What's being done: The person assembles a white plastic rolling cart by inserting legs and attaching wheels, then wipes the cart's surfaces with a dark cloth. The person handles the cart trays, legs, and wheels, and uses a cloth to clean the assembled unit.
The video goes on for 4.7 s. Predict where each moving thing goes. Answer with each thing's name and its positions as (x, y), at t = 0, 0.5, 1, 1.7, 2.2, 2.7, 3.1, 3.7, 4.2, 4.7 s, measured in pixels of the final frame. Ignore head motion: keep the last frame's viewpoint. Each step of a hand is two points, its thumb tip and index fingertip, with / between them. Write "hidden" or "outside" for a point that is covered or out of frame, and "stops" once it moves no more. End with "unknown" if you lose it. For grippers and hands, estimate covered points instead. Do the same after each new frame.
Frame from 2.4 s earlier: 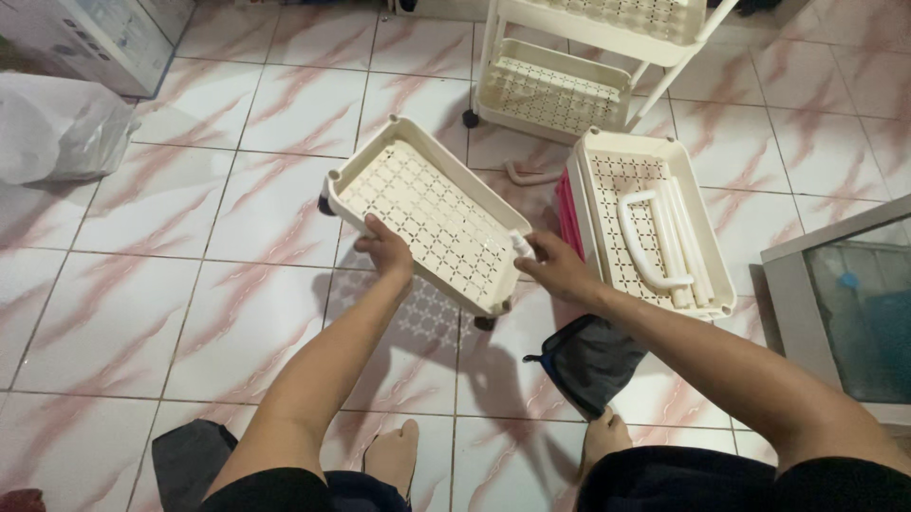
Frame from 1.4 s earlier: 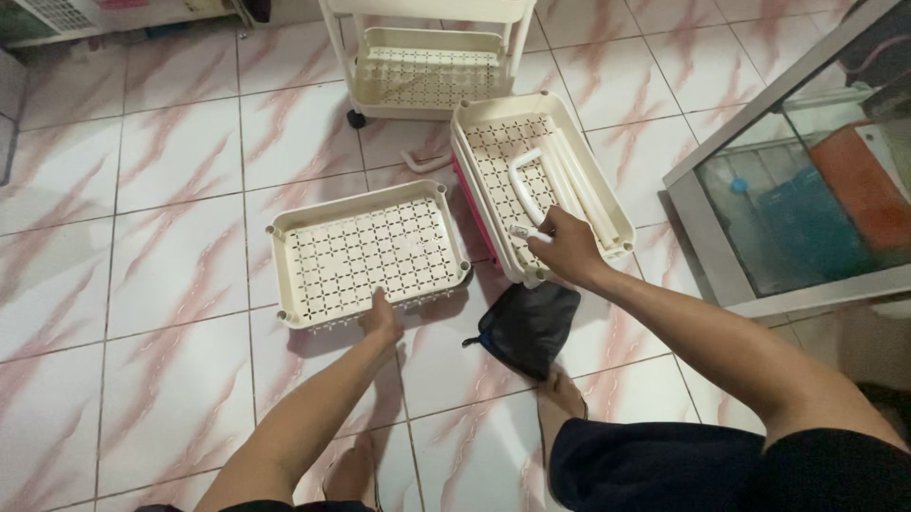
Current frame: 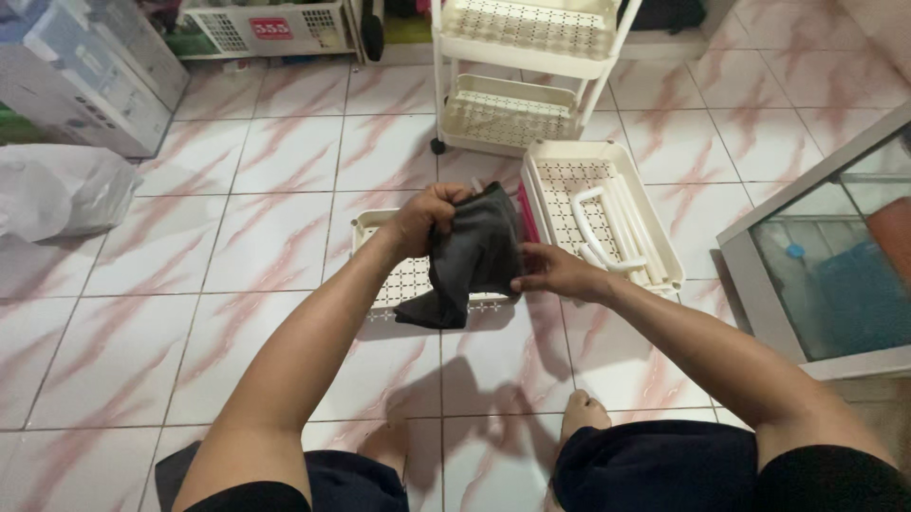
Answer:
cream perforated cart tray with wheels: (413, 270) (413, 270) (413, 270) (433, 258) (433, 262) (398, 183) (447, 160) (554, 232) (518, 220) (523, 228)
dark cloth: (470, 253) (516, 249) (476, 232) (491, 256) (496, 266) (507, 225) (501, 216) (537, 232) (569, 231) (526, 233)
left hand: (446, 224)/(448, 213) (428, 206)/(418, 204) (470, 197)/(467, 189) (387, 253)/(367, 242) (363, 279)/(364, 281) (312, 174)/(318, 183) (361, 174)/(361, 170) (445, 216)/(446, 205) (407, 203)/(414, 213) (409, 209)/(414, 215)
right hand: (517, 287)/(511, 263) (507, 209)/(499, 200) (495, 193)/(492, 185) (491, 225)/(485, 225) (474, 240)/(475, 234) (493, 190)/(491, 180) (490, 191)/(495, 157) (458, 205)/(459, 165) (555, 169)/(570, 130) (491, 189)/(492, 141)

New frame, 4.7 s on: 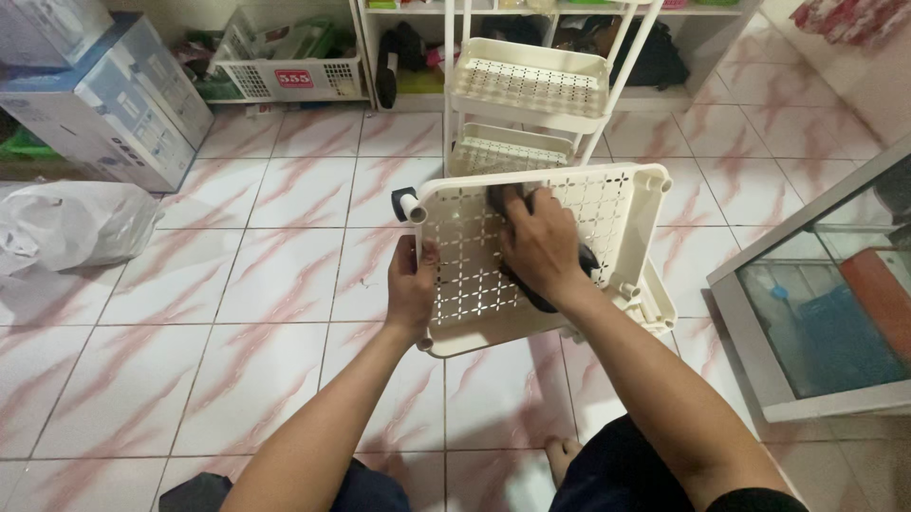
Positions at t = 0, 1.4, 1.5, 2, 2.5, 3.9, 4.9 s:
cream perforated cart tray with wheels: (538, 259) (540, 244) (544, 247) (549, 251) (549, 249) (532, 225) (523, 210)
dark cloth: (541, 263) (509, 264) (503, 258) (511, 272) (535, 252) (545, 281) (492, 334)
left hand: (432, 242)/(435, 247) (433, 235)/(440, 229) (436, 237)/(442, 225) (436, 234)/(443, 230) (437, 235)/(443, 227) (413, 218)/(422, 224) (394, 213)/(412, 219)
right hand: (506, 223)/(507, 181) (484, 219)/(481, 179) (471, 224)/(465, 179) (453, 239)/(440, 207) (446, 244)/(439, 216) (480, 309)/(459, 300) (430, 309)/(412, 288)

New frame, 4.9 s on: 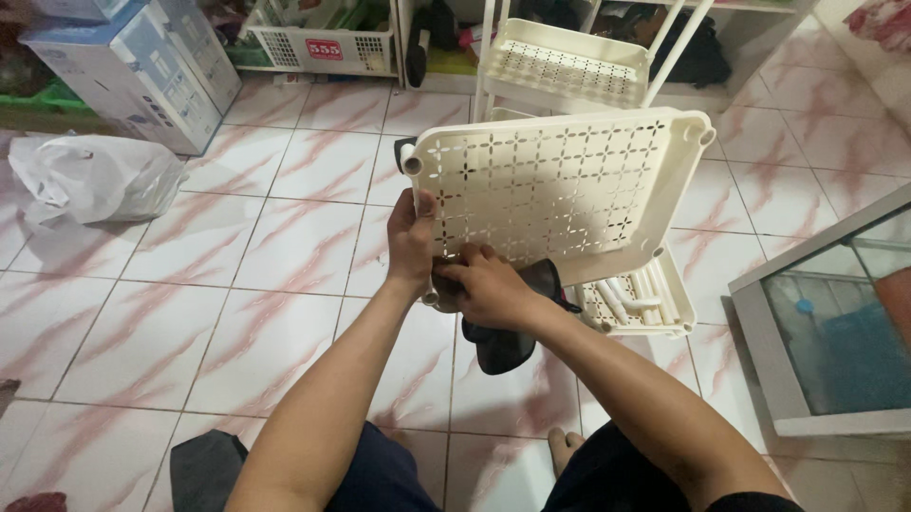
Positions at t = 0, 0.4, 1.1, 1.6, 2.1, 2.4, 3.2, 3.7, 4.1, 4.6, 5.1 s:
cream perforated cart tray with wheels: (555, 202) (546, 210) (539, 200) (521, 215) (562, 237) (538, 236) (536, 247) (561, 256) (560, 254) (528, 244) (535, 244)
dark cloth: (510, 324) (566, 306) (490, 326) (570, 276) (508, 279) (579, 253) (583, 253) (503, 270) (507, 266) (558, 256) (536, 257)
left hand: (424, 193)/(440, 200) (427, 190)/(434, 207) (427, 196)/(437, 210) (416, 201)/(430, 208) (444, 210)/(454, 218) (433, 208)/(442, 223) (445, 213)/(448, 225) (471, 217)/(466, 208) (473, 216)/(471, 213) (437, 209)/(440, 213) (435, 212)/(441, 211)
right hand: (449, 294)/(433, 271) (513, 292)/(494, 279) (467, 296)/(447, 279) (569, 230)/(567, 218) (505, 236)/(493, 219) (591, 203)/(594, 184) (600, 200)/(604, 178) (477, 220)/(469, 186) (488, 213)/(483, 173) (564, 205)/(570, 175) (542, 204)/(533, 168)

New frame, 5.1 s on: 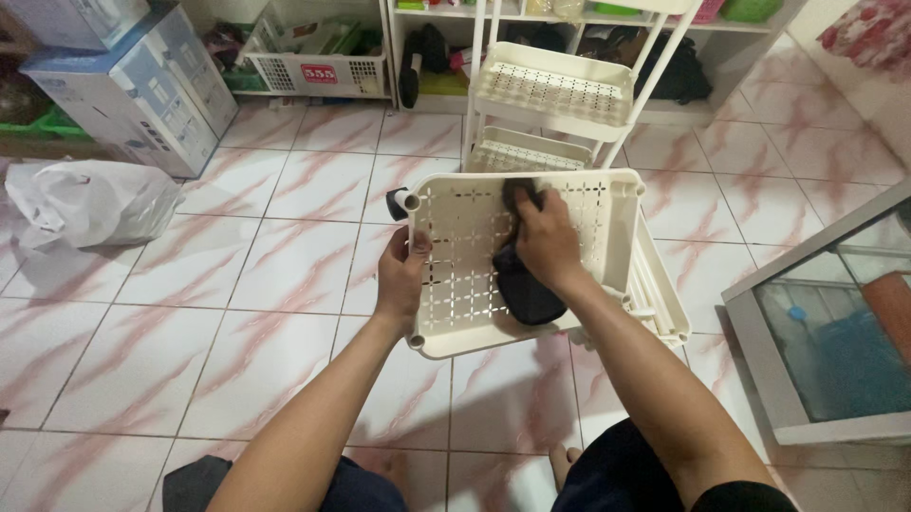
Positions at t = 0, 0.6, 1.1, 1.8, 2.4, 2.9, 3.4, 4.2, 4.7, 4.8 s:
cream perforated cart tray with wheels: (522, 260) (519, 243) (508, 244) (463, 202) (475, 206) (500, 242) (481, 266) (513, 234) (522, 233) (523, 231)
dark cloth: (525, 273) (533, 269) (576, 258) (552, 252) (553, 260) (553, 251) (535, 253) (509, 234) (520, 203) (521, 196)
left hand: (423, 232)/(430, 231) (412, 222)/(428, 222) (404, 222)/(420, 228) (364, 225)/(377, 224) (377, 257)/(378, 240) (465, 297)/(451, 326) (406, 210)/(410, 207) (438, 172)/(446, 178) stops
right hand: (528, 221)/(517, 187) (480, 267)/(463, 234) (591, 207)/(600, 177) (579, 220)/(592, 209) (564, 227)/(568, 225) (580, 200)/(587, 195) (549, 186)/(567, 182) (497, 175)/(492, 142) (462, 189)/(446, 160) (460, 191)/(441, 168)

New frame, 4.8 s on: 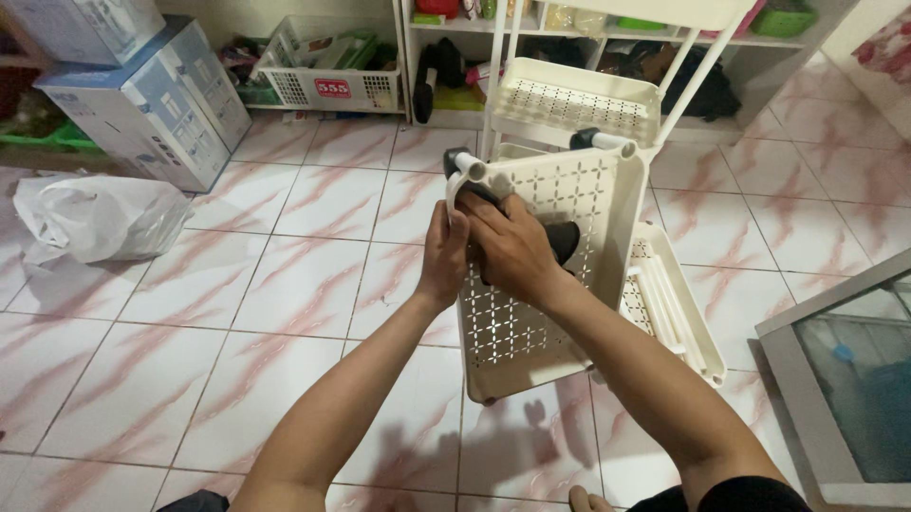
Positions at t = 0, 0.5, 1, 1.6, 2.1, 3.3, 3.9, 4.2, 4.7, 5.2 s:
cream perforated cart tray with wheels: (545, 273) (545, 265) (539, 273) (540, 285) (519, 284) (476, 245) (503, 278) (499, 289) (506, 287) (504, 274)
dark cloth: (544, 239) (538, 287) (511, 293) (506, 292) (527, 274) (531, 334) (543, 263) (520, 293) (511, 269) (519, 290)
left hand: (454, 214)/(469, 214) (441, 195)/(467, 192) (465, 213)/(467, 217) (472, 216)/(472, 222) (443, 212)/(449, 227) (397, 196)/(409, 200) (424, 213)/(434, 209) (427, 213)/(437, 219) (431, 208)/(440, 217) (428, 198)/(441, 206)
right hand: (478, 231)/(460, 207) (484, 250)/(466, 237) (486, 248)/(487, 237) (485, 234)/(494, 230) (532, 223)/(538, 210) (520, 271)/(540, 257) (551, 205)/(563, 189) (511, 255)/(515, 235) (506, 235)/(495, 212) (514, 254)/(506, 238)

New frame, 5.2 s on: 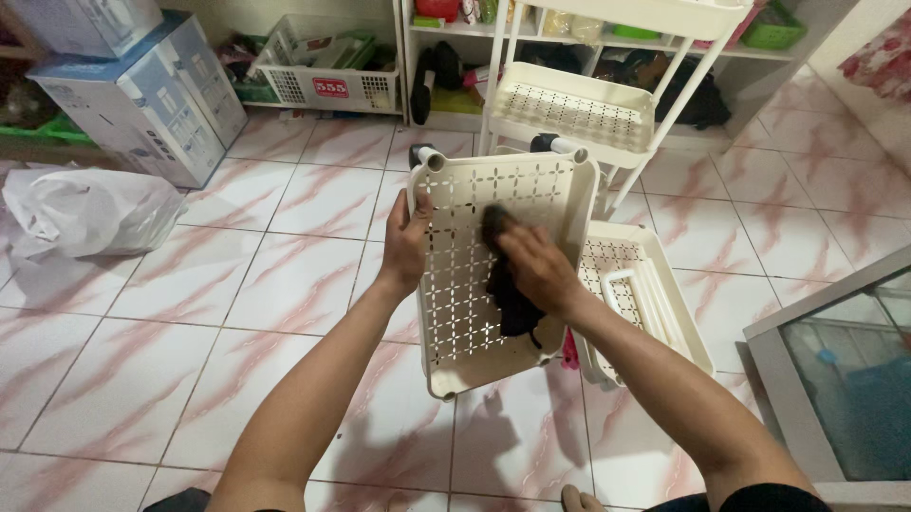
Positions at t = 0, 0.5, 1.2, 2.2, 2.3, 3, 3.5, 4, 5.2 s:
cream perforated cart tray with wheels: (498, 270) (493, 284) (424, 271) (421, 267) (424, 280) (473, 275) (462, 278) (472, 281) (454, 238)
dark cloth: (512, 287) (493, 313) (499, 278) (499, 288) (498, 299) (542, 238) (525, 251) (556, 247) (563, 291)
left hand: (423, 194)/(436, 202) (453, 214)/(445, 210) (451, 246)/(447, 211) (477, 214)/(474, 227) (473, 221)/(475, 229) (466, 223)/(483, 233) (467, 217)/(484, 231) (463, 216)/(467, 237) (364, 162)/(355, 216)
right hand: (507, 251)/(500, 235) (480, 296)/(456, 285) (501, 255)/(492, 203) (494, 248)/(506, 245) (486, 267)/(499, 256) (493, 251)/(482, 221) (500, 267)/(469, 254) (498, 276)/(468, 252) (533, 246)/(551, 245)

